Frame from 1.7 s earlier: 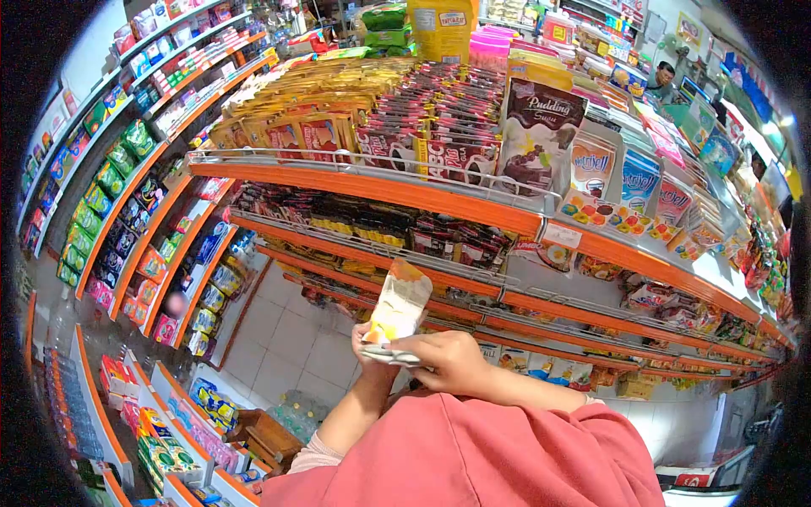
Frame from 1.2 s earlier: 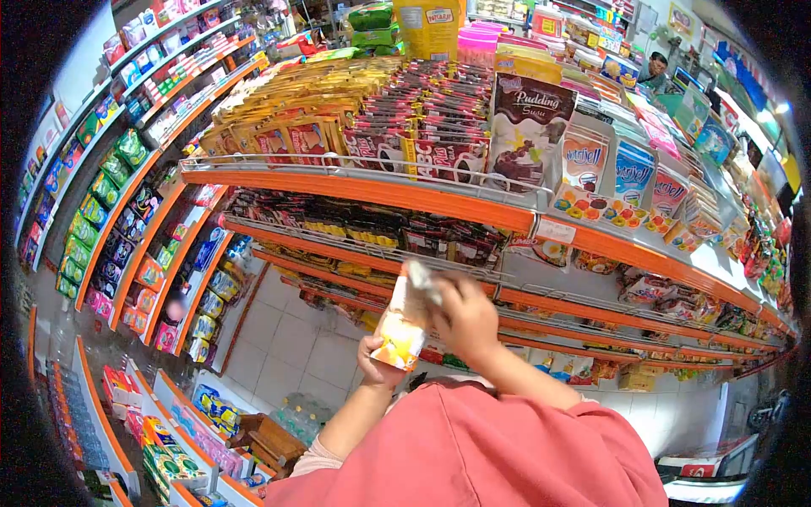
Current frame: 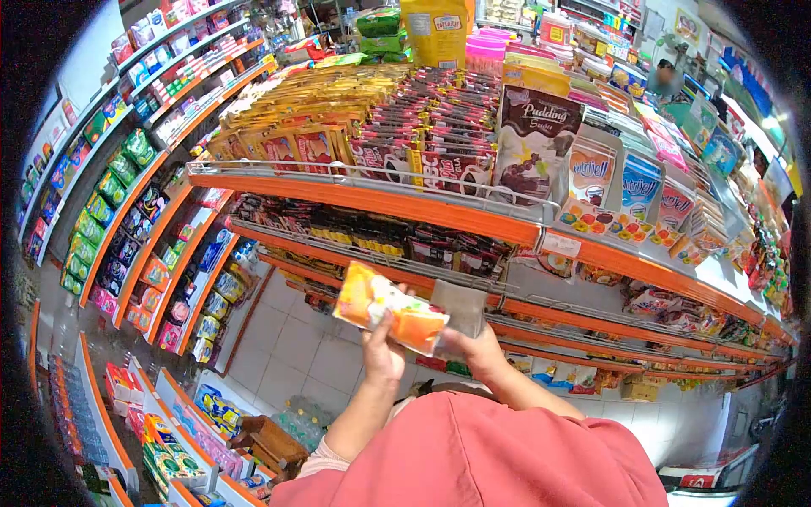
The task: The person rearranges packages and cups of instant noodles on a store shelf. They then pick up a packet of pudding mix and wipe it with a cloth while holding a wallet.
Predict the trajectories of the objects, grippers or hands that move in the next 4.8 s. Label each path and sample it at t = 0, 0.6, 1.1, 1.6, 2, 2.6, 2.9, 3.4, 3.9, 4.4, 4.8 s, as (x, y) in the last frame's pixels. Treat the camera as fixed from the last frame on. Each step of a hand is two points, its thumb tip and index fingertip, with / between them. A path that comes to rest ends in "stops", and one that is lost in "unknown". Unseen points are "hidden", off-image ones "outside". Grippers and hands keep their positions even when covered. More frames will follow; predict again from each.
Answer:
folded grey cloth: (459, 311) (462, 320) (507, 337) (571, 376) (585, 407) (582, 412) (582, 408) (582, 408) (566, 380) (459, 315) (424, 299)
orange pudding mix packet: (390, 311) (410, 331) (358, 273) (441, 27) (530, 46) (544, 89) stops
orange pudding mix packet: hidden hidden hidden hidden hidden (556, 79) (556, 79) (546, 75) outside (414, 312) (379, 310)
left hand: (391, 311)/(384, 287) (425, 346)/(422, 319) (347, 273)/(356, 254) (450, 19)/(436, 3) (533, 58)/(530, 33) (537, 64)/(534, 64) (529, 42)/(522, 34) (517, 69)/(516, 67) outside (378, 275)/(376, 274) (383, 319)/(389, 305)
right hand: (445, 331)/(449, 312) (447, 338)/(448, 324) (502, 346)/(504, 332) (563, 381)/(565, 372) (579, 409)/(582, 402) (576, 413)/(578, 406) (575, 410)/(578, 402) (576, 409)/(579, 401) (565, 382)/(565, 376) (435, 347)/(437, 316) (420, 316)/(420, 306)

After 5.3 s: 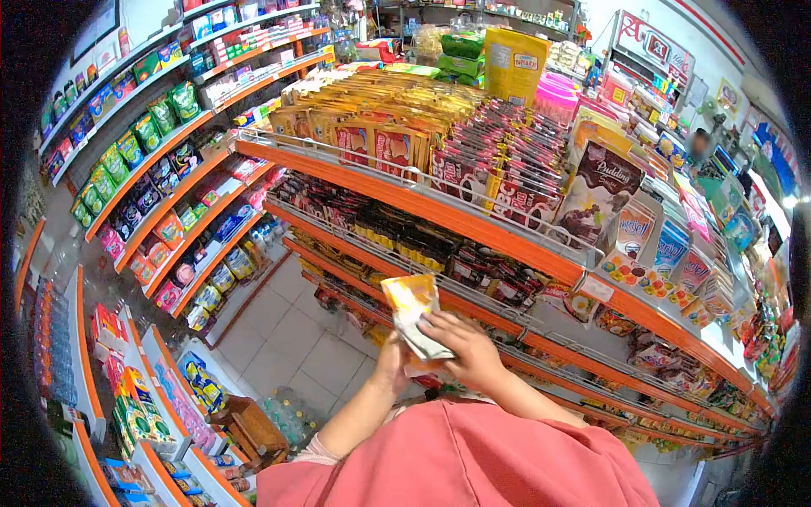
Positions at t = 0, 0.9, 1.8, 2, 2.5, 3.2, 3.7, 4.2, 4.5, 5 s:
folded grey cloth: (424, 332) (462, 328) (483, 332) (497, 329) (443, 324) (434, 341) (444, 312) (445, 332) (471, 369) (510, 382)
orange pudding mix packet: (416, 317) (412, 320) (459, 319) (455, 321) (444, 344) (432, 328) (437, 338) (434, 317) (421, 309) (467, 325)
left hand: (416, 332)/(423, 314) (385, 311)/(416, 300) (423, 313)/(444, 294) (434, 324)/(443, 309) (426, 323)/(450, 314) (390, 319)/(435, 308) (425, 326)/(445, 318) (413, 318)/(440, 310) (390, 301)/(410, 281) (486, 329)/(463, 289)
right hand: (442, 360)/(424, 324) (468, 352)/(458, 316) (462, 343)/(480, 317) (478, 341)/(483, 326) (451, 352)/(443, 316) (447, 368)/(430, 331) (457, 342)/(451, 303) (462, 354)/(447, 320) (490, 383)/(465, 362) (511, 382)/(503, 367)

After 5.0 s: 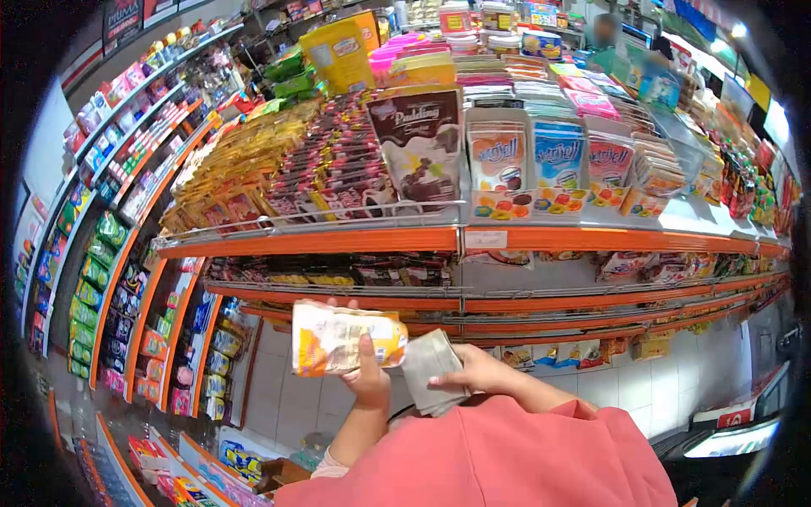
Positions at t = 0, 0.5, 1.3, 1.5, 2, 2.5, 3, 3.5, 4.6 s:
folded grey cloth: (433, 371) (556, 330) (498, 339) (502, 351) (519, 333) (534, 330) (535, 323) (538, 326) (393, 326)
orange pudding mix packet: (348, 340) (295, 237) (349, 5) (385, 22) (427, 41) (444, 84) (434, 88) (413, 81) (413, 81)
orange pudding mix packet: hidden (423, 77) (423, 77) (423, 77) (423, 77) (423, 77) (423, 77) (423, 77) (294, 307)
left hand: (369, 335)/(329, 309) (245, 241)/(268, 190) (395, 19)/outside (419, 23)/outside (431, 34)/(396, 2) (434, 82)/(434, 66) (411, 88)/(415, 79) (419, 55)/(414, 50) (232, 294)/(254, 278)
right hand: (429, 373)/(425, 358) (550, 342)/(552, 323) (489, 345)/(502, 332) (494, 356)/(507, 344) (511, 342)/(521, 330) (527, 338)/(537, 328) (532, 332)/(537, 321) (533, 335)/(539, 327) (399, 339)/(392, 314)

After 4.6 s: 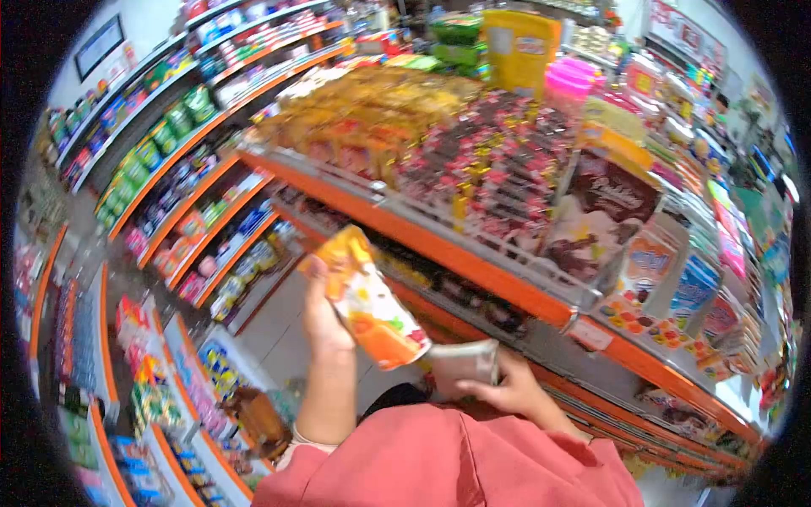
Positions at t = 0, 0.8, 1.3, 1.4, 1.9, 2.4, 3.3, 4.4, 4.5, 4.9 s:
folded grey cloth: (461, 368) (353, 301) (305, 301) (303, 301) (285, 312) (292, 319) (333, 306) (329, 343) (346, 326) (370, 305)
orange pudding mix packet: (370, 299) (307, 329) (313, 333) (311, 332) (306, 324) (297, 317) (333, 323) (307, 289) (303, 290) (338, 306)
left hand: (309, 258)/(341, 247) (291, 323)/(302, 308) (294, 315)/(312, 306) (294, 315)/(312, 305) (284, 315)/(303, 303) (276, 322)/(295, 303) (310, 324)/(334, 306) (280, 284)/(311, 265) (279, 284)/(308, 265) (313, 293)/(342, 283)
right hand: (461, 384)/(466, 354) (345, 301)/(351, 288) (301, 300)/(317, 287) (300, 301)/(318, 288) (296, 331)/(271, 317) (303, 337)/(276, 312) (344, 325)/(320, 298) (343, 361)/(313, 337) (347, 339)/(350, 320) (363, 297)/(386, 281)

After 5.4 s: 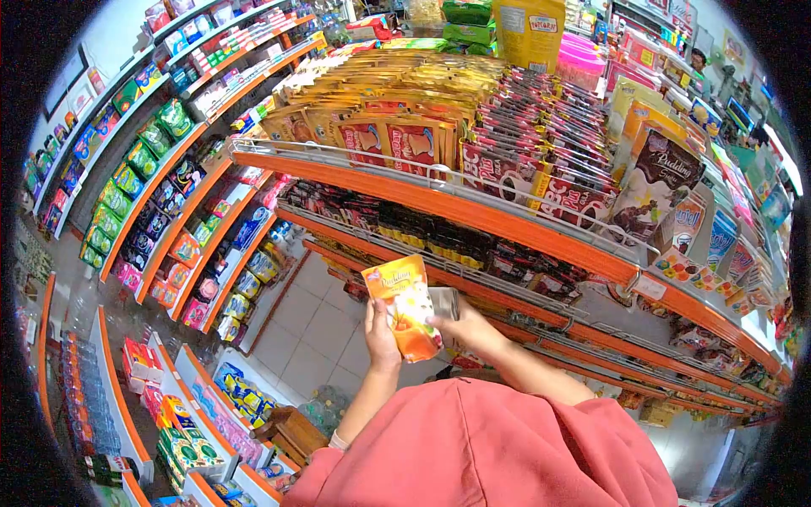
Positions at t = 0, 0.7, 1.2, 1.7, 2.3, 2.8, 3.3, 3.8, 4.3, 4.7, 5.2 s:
folded grey cloth: (444, 308) (447, 304) (462, 296) (456, 292) (440, 274) (442, 301) (457, 332) (577, 346) (631, 371) (637, 382) (637, 386)
orange pudding mix packet: (404, 308) (402, 289) (413, 298) (421, 303) (416, 325) (404, 318) (415, 297) (451, 270) (632, 82) (675, 35) (673, 96)
left hand: (375, 300)/(386, 286) (384, 308)/(406, 293) (395, 306)/(410, 296) (422, 318)/(416, 299) (412, 362)/(406, 328) (413, 350)/(403, 318) (404, 319)/(420, 304) (448, 336)/(447, 231) (630, 23)/(626, 41) (688, 26)/(679, 9) (682, 96)/(674, 81)
right hand: (427, 316)/(429, 294) (438, 301)/(442, 287) (451, 296)/(471, 279) (450, 293)/(467, 273) (444, 291)/(454, 266) (450, 312)/(458, 287) (476, 344)/(478, 328) (576, 366)/(577, 338) (628, 379)/(628, 367) (633, 384)/(645, 376) (630, 388)/(643, 382)

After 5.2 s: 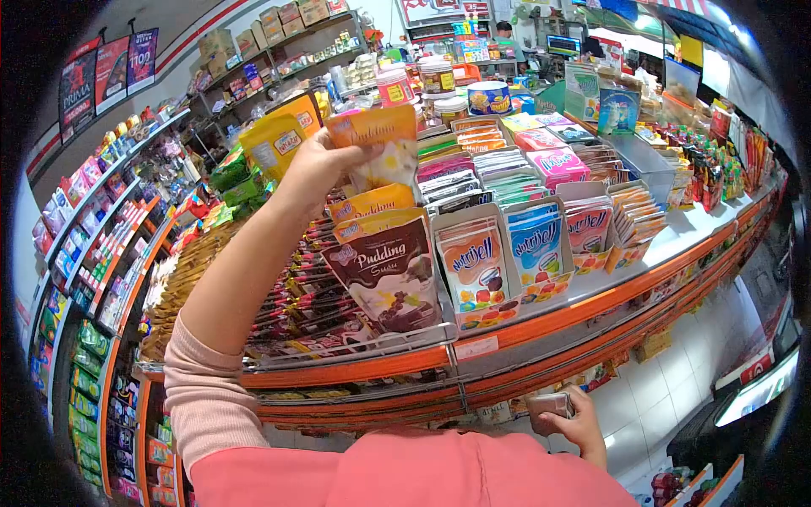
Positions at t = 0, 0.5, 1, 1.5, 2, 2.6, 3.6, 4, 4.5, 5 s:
folded grey cloth: (550, 411) (543, 407) (540, 405) (539, 405) (526, 399) (393, 458) (298, 451) (290, 466) (294, 459) (312, 486)
orange pudding mix packet: (378, 150) (384, 184) (381, 181) (366, 181) stops
cream pudding mix packet: (374, 165) (374, 165) (374, 165) (382, 158) (249, 84) (325, 442) (319, 473) (320, 475) (299, 457) (286, 460)
left hand: (377, 146)/(372, 130) (364, 194)/(365, 192) (364, 188)/(360, 196) (360, 173)/(355, 166) (188, 67)/(190, 65) (279, 439)/(278, 441) (316, 479)/(308, 461) (308, 475)/(310, 459) (289, 471)/(299, 454) (274, 474)/(283, 454)
right hand: (541, 419)/(557, 402) (534, 416)/(551, 397) (531, 414)/(548, 398) (530, 414)/(549, 400) (520, 410)/(529, 390) (395, 467)/(381, 450) (292, 448)/(295, 431) (287, 465)/(291, 443) (315, 466)/(285, 457) (337, 488)/(305, 482)

